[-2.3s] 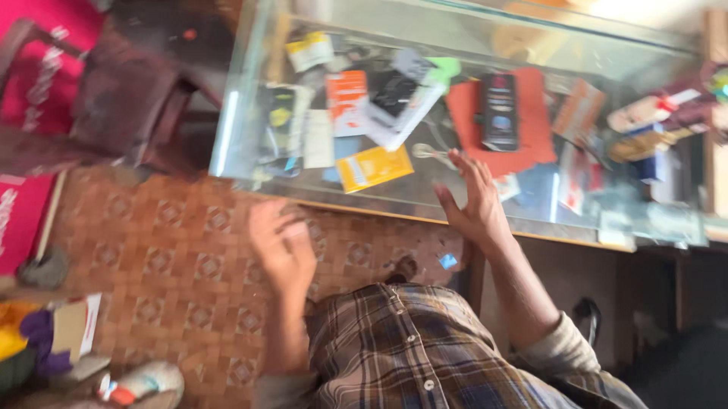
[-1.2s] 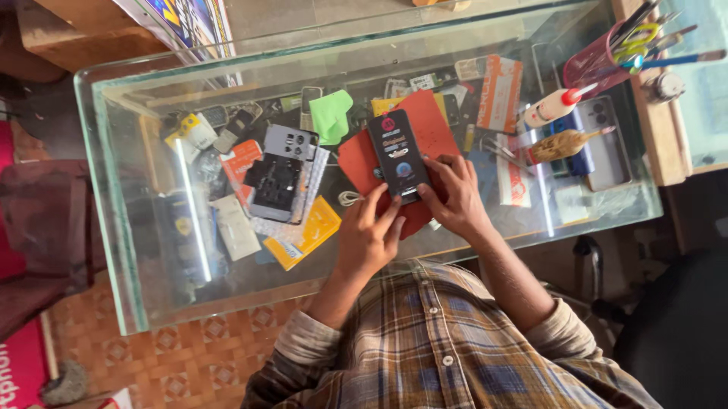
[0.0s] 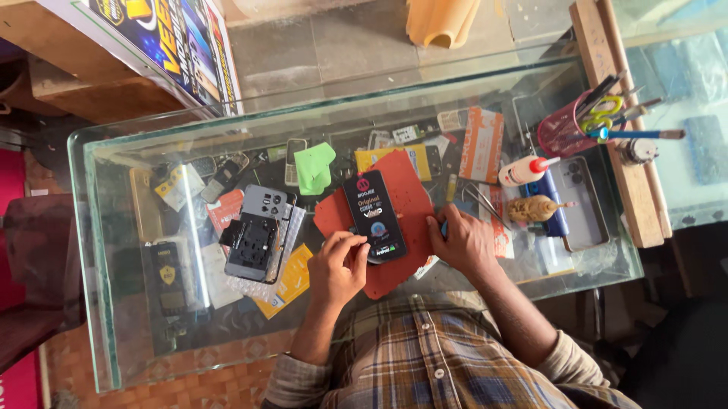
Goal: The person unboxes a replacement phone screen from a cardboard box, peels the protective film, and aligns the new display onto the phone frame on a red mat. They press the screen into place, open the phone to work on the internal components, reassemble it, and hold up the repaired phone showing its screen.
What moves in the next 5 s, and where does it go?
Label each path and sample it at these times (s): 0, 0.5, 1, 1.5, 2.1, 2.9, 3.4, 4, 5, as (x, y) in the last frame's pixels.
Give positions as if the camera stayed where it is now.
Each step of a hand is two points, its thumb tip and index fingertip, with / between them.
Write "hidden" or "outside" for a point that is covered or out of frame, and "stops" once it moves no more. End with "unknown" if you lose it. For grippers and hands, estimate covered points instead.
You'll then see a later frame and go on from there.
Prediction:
left hand: (366, 245)/(363, 239) (362, 236)/(359, 233) (359, 232)/(353, 229) (353, 232)/(349, 229) (355, 230)/(351, 229) (358, 229)/(353, 226) (357, 228)/(352, 214) (369, 237)/(352, 218) (370, 254)/(368, 251)
right hand: (430, 219)/(444, 222) (426, 204)/(443, 214) (399, 194)/(401, 195) (386, 209)/(392, 207) (389, 209)/(394, 206) stops

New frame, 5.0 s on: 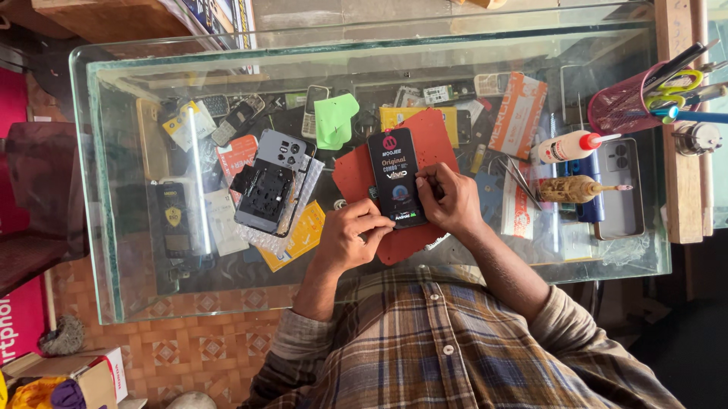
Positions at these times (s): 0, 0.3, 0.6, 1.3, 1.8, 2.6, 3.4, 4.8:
left hand: (390, 228)/(389, 225) (391, 222)/(389, 220) (381, 213)/(381, 209) (398, 222)/(382, 184) (382, 203)/(375, 181) (382, 203)/(376, 182) (381, 203)/(375, 183) (346, 226)/(340, 226)
right hand: (420, 182)/(423, 175) (420, 180)/(423, 175) (420, 180)/(423, 175) (418, 178)/(421, 172) (419, 178)/(422, 171) (418, 181)/(421, 174) (417, 182)/(420, 175) (455, 186)/(463, 180)

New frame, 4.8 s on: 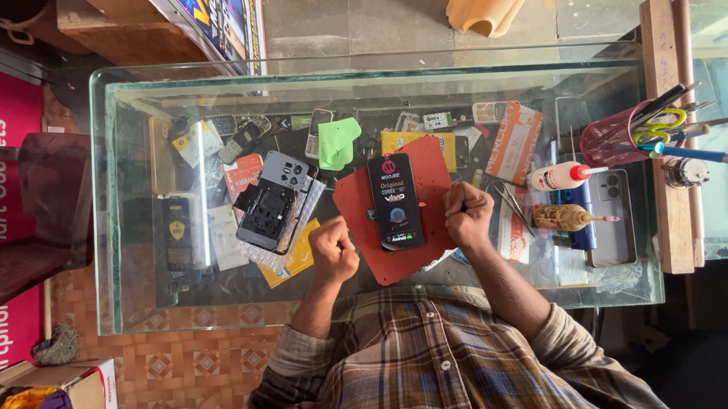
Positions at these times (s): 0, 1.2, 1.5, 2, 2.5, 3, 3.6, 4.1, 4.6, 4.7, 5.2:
black smartphone with Moojee replacement screen: (395, 201) (395, 201) (395, 201) (395, 199) (393, 198) (411, 165) (414, 108) (410, 110) (389, 93) (387, 93) (420, 119)
left hand: (344, 246)/(339, 245) (351, 235)/(356, 233) (349, 226)/(366, 216) (361, 236)/(378, 210) (360, 238)/(376, 210) (366, 176)/(367, 150) (379, 85)/(422, 87) (371, 92)/(419, 96) (348, 83)/(415, 85) (348, 81)/(414, 84) (389, 93)/(435, 113)
right hand: (452, 210)/(459, 205) (444, 207)/(440, 198) (439, 200)/(427, 193) (395, 210)/(416, 186) (395, 202)/(408, 188) (415, 169)/(416, 150) (413, 111)/(423, 89) (416, 125)/(423, 100) (397, 155)/(423, 82) (391, 164)/(422, 83) (450, 107)/(465, 77)

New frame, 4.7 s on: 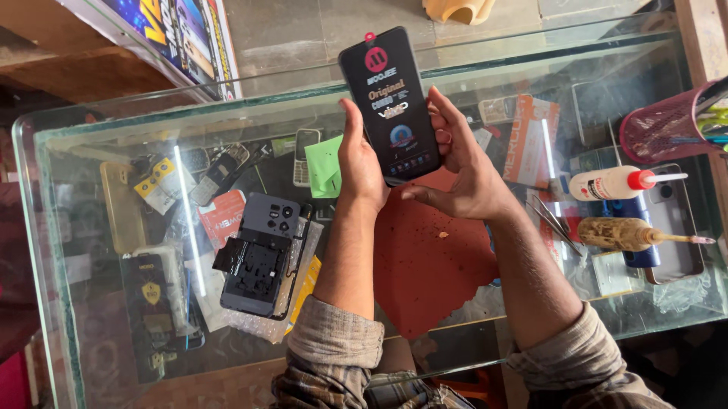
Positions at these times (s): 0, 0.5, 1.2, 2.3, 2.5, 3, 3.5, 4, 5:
black smartphone with Moojee replacement screen: (390, 107) (434, 134) (454, 150) (399, 108) (398, 107) (402, 108) (409, 109) (424, 113) (438, 123)
left hand: (339, 97)/(421, 92) (393, 107)/(451, 124) (429, 118)/(469, 151) (350, 107)/(399, 87) (352, 109)/(404, 88) (356, 108)/(422, 92) (360, 105)/(392, 86) (378, 105)/(414, 87) (398, 104)/(429, 89)
right hand: (406, 195)/(434, 91) (472, 117)/(487, 77) (492, 104)/(502, 97) (443, 203)/(443, 186) (441, 201)/(440, 184) (422, 172)/(428, 113) (436, 149)/(437, 91) (416, 168)/(409, 118) (451, 140)/(456, 86)

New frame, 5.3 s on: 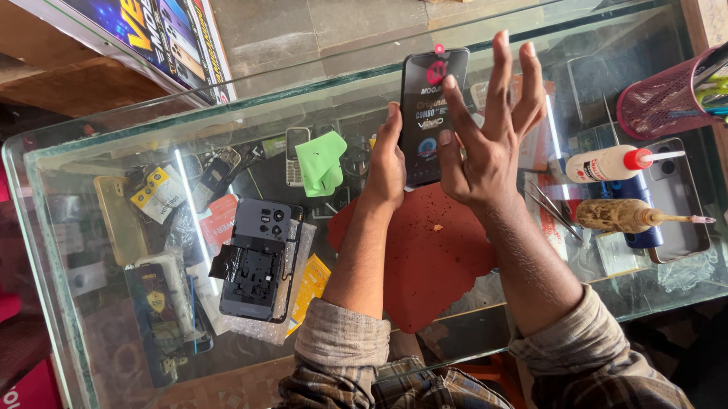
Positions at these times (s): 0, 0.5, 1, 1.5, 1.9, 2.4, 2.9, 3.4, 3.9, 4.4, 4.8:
black smartphone with Moojee replacement screen: (432, 117) (439, 122) (443, 124) (452, 129) (451, 125) (468, 118) (450, 140) stops
left hand: (393, 98)/(423, 81) (398, 99)/(438, 87) (405, 103)/(448, 90) (414, 102)/(451, 94) (415, 105)/(465, 116) (443, 146)/(439, 88) (422, 175)/(422, 93) stops
right hand: (446, 126)/(445, 75) (436, 136)/(437, 77) (431, 144)/(426, 88) (432, 144)/(436, 84) (450, 130)/(491, 59) (442, 168)/(484, 60) (453, 200)/(485, 98) (449, 202)/(483, 119) stops

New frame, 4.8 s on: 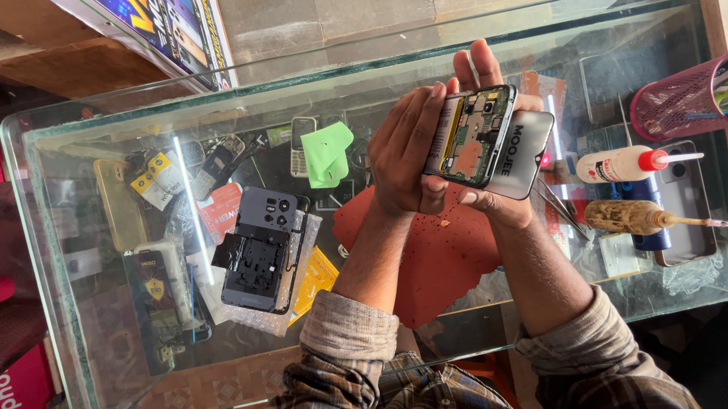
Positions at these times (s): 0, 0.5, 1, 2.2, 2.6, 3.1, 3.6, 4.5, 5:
black smartphone with Moojee replacement screen: (465, 135) (467, 134) (475, 118) (431, 100) (433, 100) (435, 100) (443, 100) (435, 114) (429, 103)
left hand: (438, 171)/(440, 85) (442, 172)/(441, 83) (440, 151)/(447, 78) (387, 80)/(443, 71) (393, 79)/(442, 70) (402, 81)/(445, 68) (417, 88)/(451, 69) (401, 112)/(420, 64) (394, 102)/(413, 62)
right hand: (459, 195)/(501, 112) (460, 194)/(503, 109) (456, 179)/(502, 71) (434, 142)/(440, 77) (428, 141)/(427, 81) (423, 140)/(426, 76) (421, 145)/(439, 67) (407, 164)/(466, 100) (413, 167)/(460, 83)

